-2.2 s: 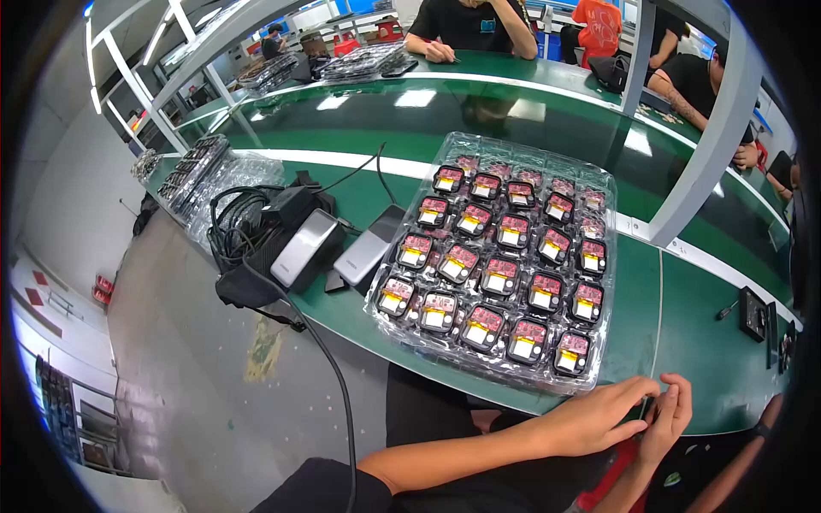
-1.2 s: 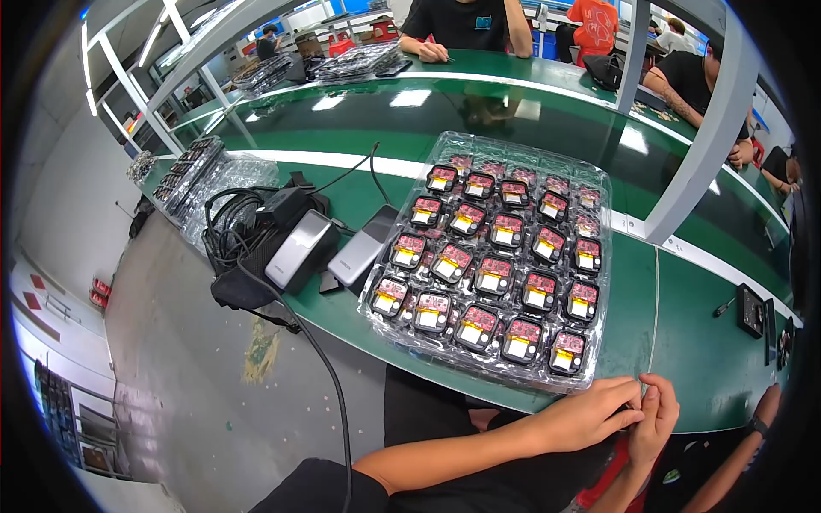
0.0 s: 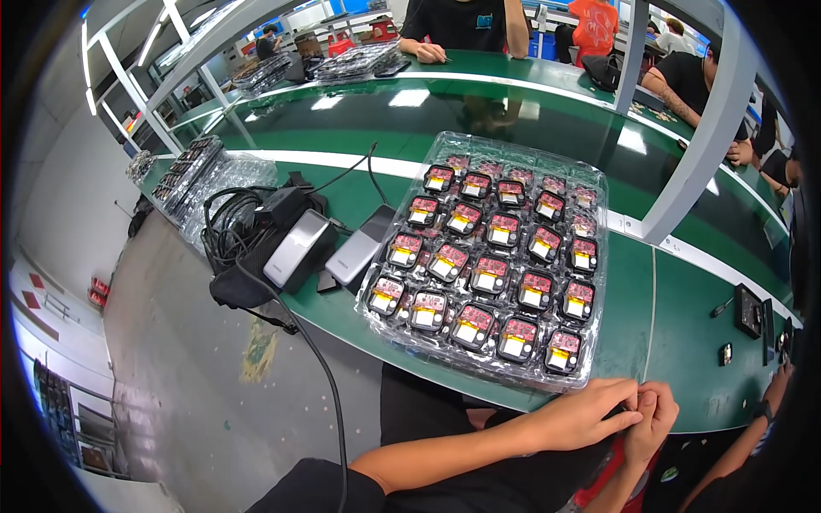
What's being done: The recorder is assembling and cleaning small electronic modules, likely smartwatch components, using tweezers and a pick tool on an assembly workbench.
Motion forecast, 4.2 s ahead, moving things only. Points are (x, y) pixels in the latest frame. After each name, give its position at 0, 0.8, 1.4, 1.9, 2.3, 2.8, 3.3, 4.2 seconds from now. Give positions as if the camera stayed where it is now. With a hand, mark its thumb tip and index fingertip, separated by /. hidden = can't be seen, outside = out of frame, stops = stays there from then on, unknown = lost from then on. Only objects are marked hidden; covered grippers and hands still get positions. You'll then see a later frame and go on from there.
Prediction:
metal tweezers: hidden (613, 410) (669, 379) (700, 356) (636, 431) (642, 418) (629, 409) (630, 415)
black smartwatch module with red circuit board: (726, 354) (726, 354) (726, 354) (699, 367) (638, 402) (629, 407) stops
left hand: (635, 417)/(628, 407) (622, 420)/(622, 410) (615, 412)/(623, 386) (614, 411)/(618, 389) (626, 424)/(641, 371) (618, 430)/(633, 387) (616, 434)/(630, 391) (618, 436)/(641, 392)
right hand: (649, 389)/(639, 394) (634, 388)/(630, 393) (661, 366)/(664, 357) (694, 369)/(704, 358) (613, 427)/(659, 382) (631, 417)/(650, 405) (628, 418)/(639, 412) (631, 420)/(638, 415)

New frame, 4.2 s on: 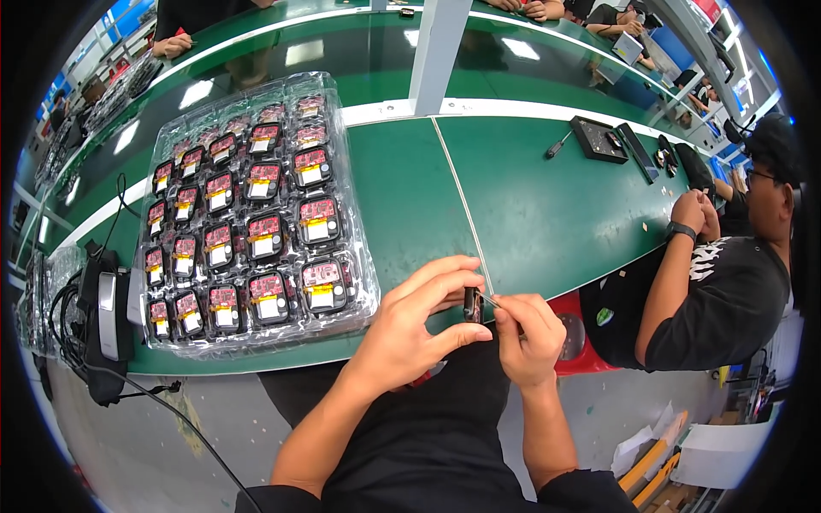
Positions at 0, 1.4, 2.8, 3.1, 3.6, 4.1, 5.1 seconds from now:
metal tweezers: (491, 301) (486, 301) (496, 211) (495, 212) (497, 211) (508, 201) (499, 345)
black smartwatch module with red circuit board: (473, 304) (473, 299) (313, 121) (311, 129) stops
black smartwatch module with red circuit board: hidden hidden (599, 210) (599, 210) (599, 210) (599, 210) (458, 342)
left hand: (483, 334)/(481, 278) (480, 326)/(481, 273) (313, 107)/(319, 87) (313, 125)/(309, 109) (321, 135)/(316, 117) (361, 168)/(375, 139) (457, 380)/(439, 327)
right hand: (496, 307)/(500, 298) (491, 307)/(493, 299) (507, 217)/(496, 217) (503, 219)/(493, 218) (505, 218)/(495, 218) (509, 215)/(502, 213) (473, 367)/(481, 331)

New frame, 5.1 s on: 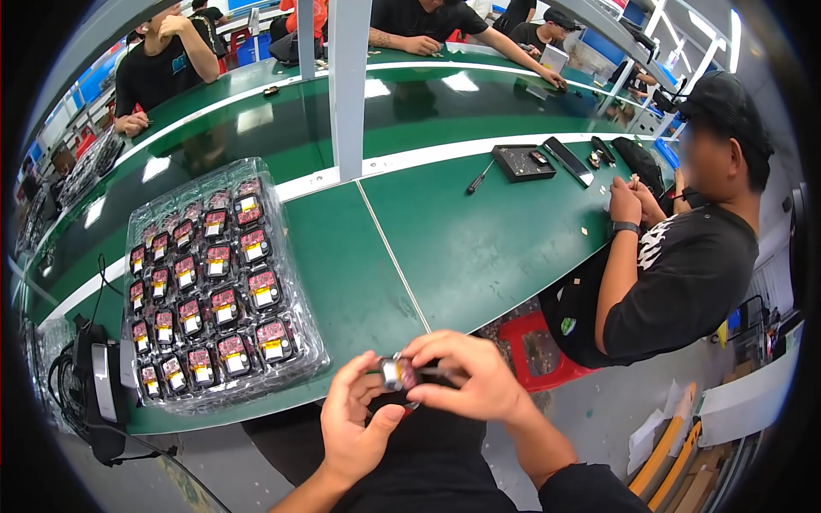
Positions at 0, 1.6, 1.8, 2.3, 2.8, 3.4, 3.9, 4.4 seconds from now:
metal tweezers: (436, 371) (389, 374) (389, 377) (391, 377) (392, 390) (424, 273) (430, 264) (431, 264)
black smartwatch module with red circuit board: (396, 373) (371, 390) (369, 392) (372, 392) (372, 405) (133, 247) hidden hidden
left hand: (401, 406)/(381, 364) (381, 417)/(358, 360) (380, 416)/(357, 360) (380, 415)/(360, 360) (384, 433)/(357, 375) (123, 244)/(127, 222) (161, 205)/(159, 195) (161, 209)/(162, 207)
right hand: (418, 394)/(416, 361) (401, 378)/(398, 370) (402, 378)/(398, 369) (403, 381)/(401, 372) (403, 385)/(399, 374) (426, 279)/(421, 277) (438, 270)/(433, 266) (438, 265)/(432, 261)

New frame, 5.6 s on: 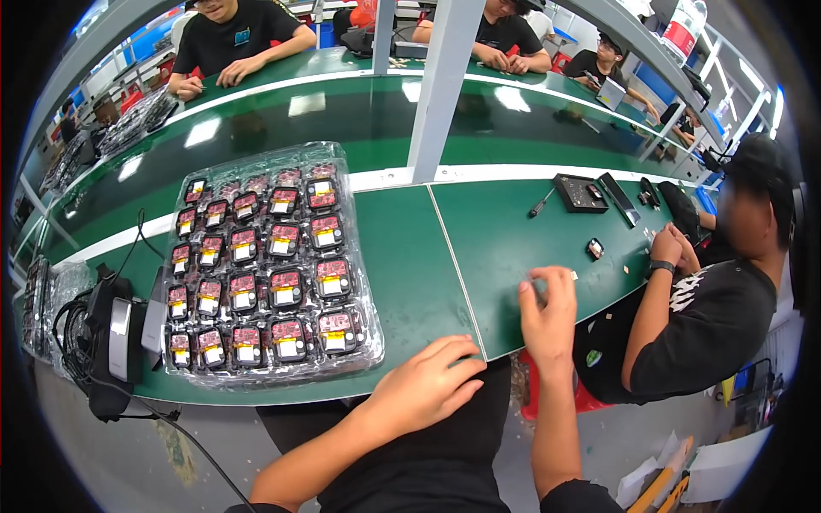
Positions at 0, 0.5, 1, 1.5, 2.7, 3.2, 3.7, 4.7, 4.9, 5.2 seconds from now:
metal tweezers: hidden hidden (499, 359) (502, 371) (478, 346) (479, 344) (472, 340) (503, 281) (504, 282) (502, 299)
black smartwatch module with red circuit board: (595, 249) (583, 252) (467, 339) (467, 348) (461, 349) (463, 347) (459, 345) (213, 165) (224, 176) (224, 178)
left hand: (479, 387)/(484, 368) (478, 378)/(482, 360) (472, 367)/(458, 307) (462, 366)/(463, 318) (464, 371)/(459, 320) (466, 369)/(462, 321) (461, 369)/(459, 317) (213, 160)/(219, 141) (224, 170)/(227, 156) (223, 170)/(224, 150)
right hand: (533, 283)/(540, 273) (577, 256)/(588, 252) (466, 358)/(484, 328) (455, 378)/(488, 344) (480, 351)/(488, 343) (482, 349)/(489, 343) (478, 346)/(484, 341) (510, 289)/(504, 284) (511, 291)/(504, 287) (506, 294)/(501, 290)

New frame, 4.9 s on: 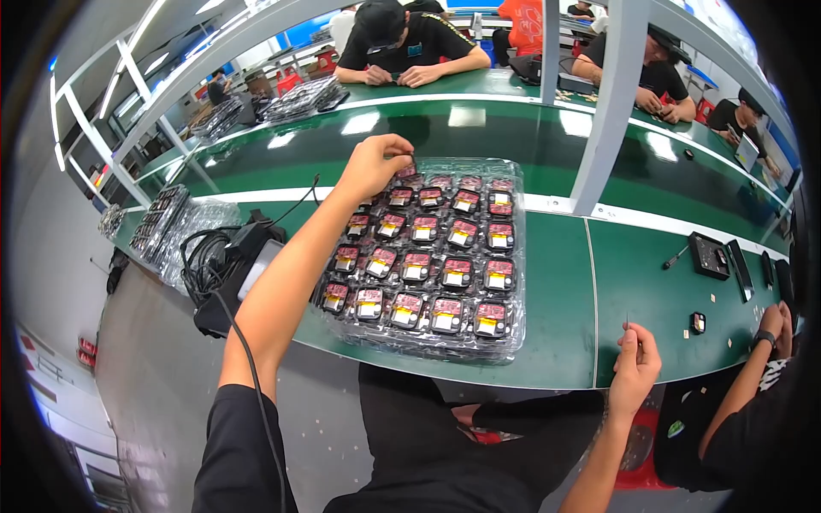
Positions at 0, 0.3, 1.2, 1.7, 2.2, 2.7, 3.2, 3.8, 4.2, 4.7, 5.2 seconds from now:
metal tweezers: (627, 322) (622, 337) (601, 388) (553, 407) (535, 412) (536, 414) (540, 414) (535, 409) (608, 378) (608, 319) (611, 316)
black smartwatch module with red circuit board: (698, 323) (698, 323) (584, 372) (515, 413) (518, 418) (521, 420) (522, 417) (523, 414) (503, 425) (422, 160) hidden
left hand: (407, 161)/(410, 150) (408, 161)/(411, 144) (535, 421)/(550, 405) (509, 429)/(520, 388) (516, 442)/(521, 393) (521, 446)/(522, 398) (524, 444)/(526, 395) (525, 437)/(525, 389) (499, 466)/(508, 396) (425, 155)/(425, 144) (440, 172)/(442, 160)
right hand: (631, 331)/(626, 327) (627, 333)/(623, 329) (578, 393)/(599, 352) (539, 425)/(547, 391) (545, 419)/(552, 409) (542, 421)/(549, 409) (545, 421)/(552, 409) (547, 417)/(550, 406) (604, 383)/(611, 372) (610, 328)/(608, 322) (613, 328)/(611, 322)

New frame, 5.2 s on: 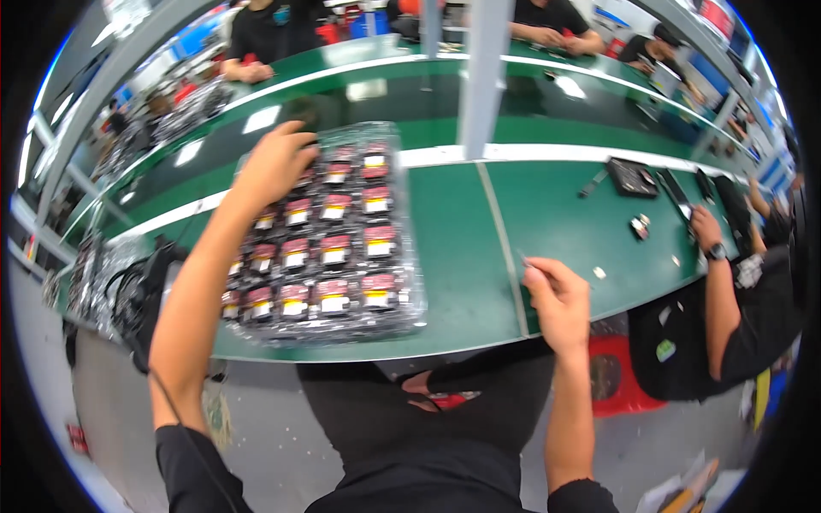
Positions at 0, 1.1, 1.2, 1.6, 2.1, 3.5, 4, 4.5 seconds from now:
metal tweezers: (525, 259) hidden hidden (495, 370) (468, 363) (470, 363) (511, 318) (525, 254)
black smartwatch module with red circuit board: (639, 228) (483, 365) (475, 377) (457, 377) (461, 376) (470, 374) (388, 325) (340, 137)
left hand: (312, 152)/(313, 140) (471, 392)/(465, 342) (466, 393)/(462, 342) (438, 386)/(444, 346) (438, 385)/(440, 342) (444, 386)/(442, 343) (329, 346)/(345, 281) (335, 135)/(336, 121)
right hand: (530, 271)/(527, 265) (485, 385)/(507, 360) (473, 397)/(497, 371) (473, 392)/(483, 354) (486, 370)/(484, 360) (478, 372)/(480, 364) (517, 326)/(515, 315) (531, 260)/(524, 254)

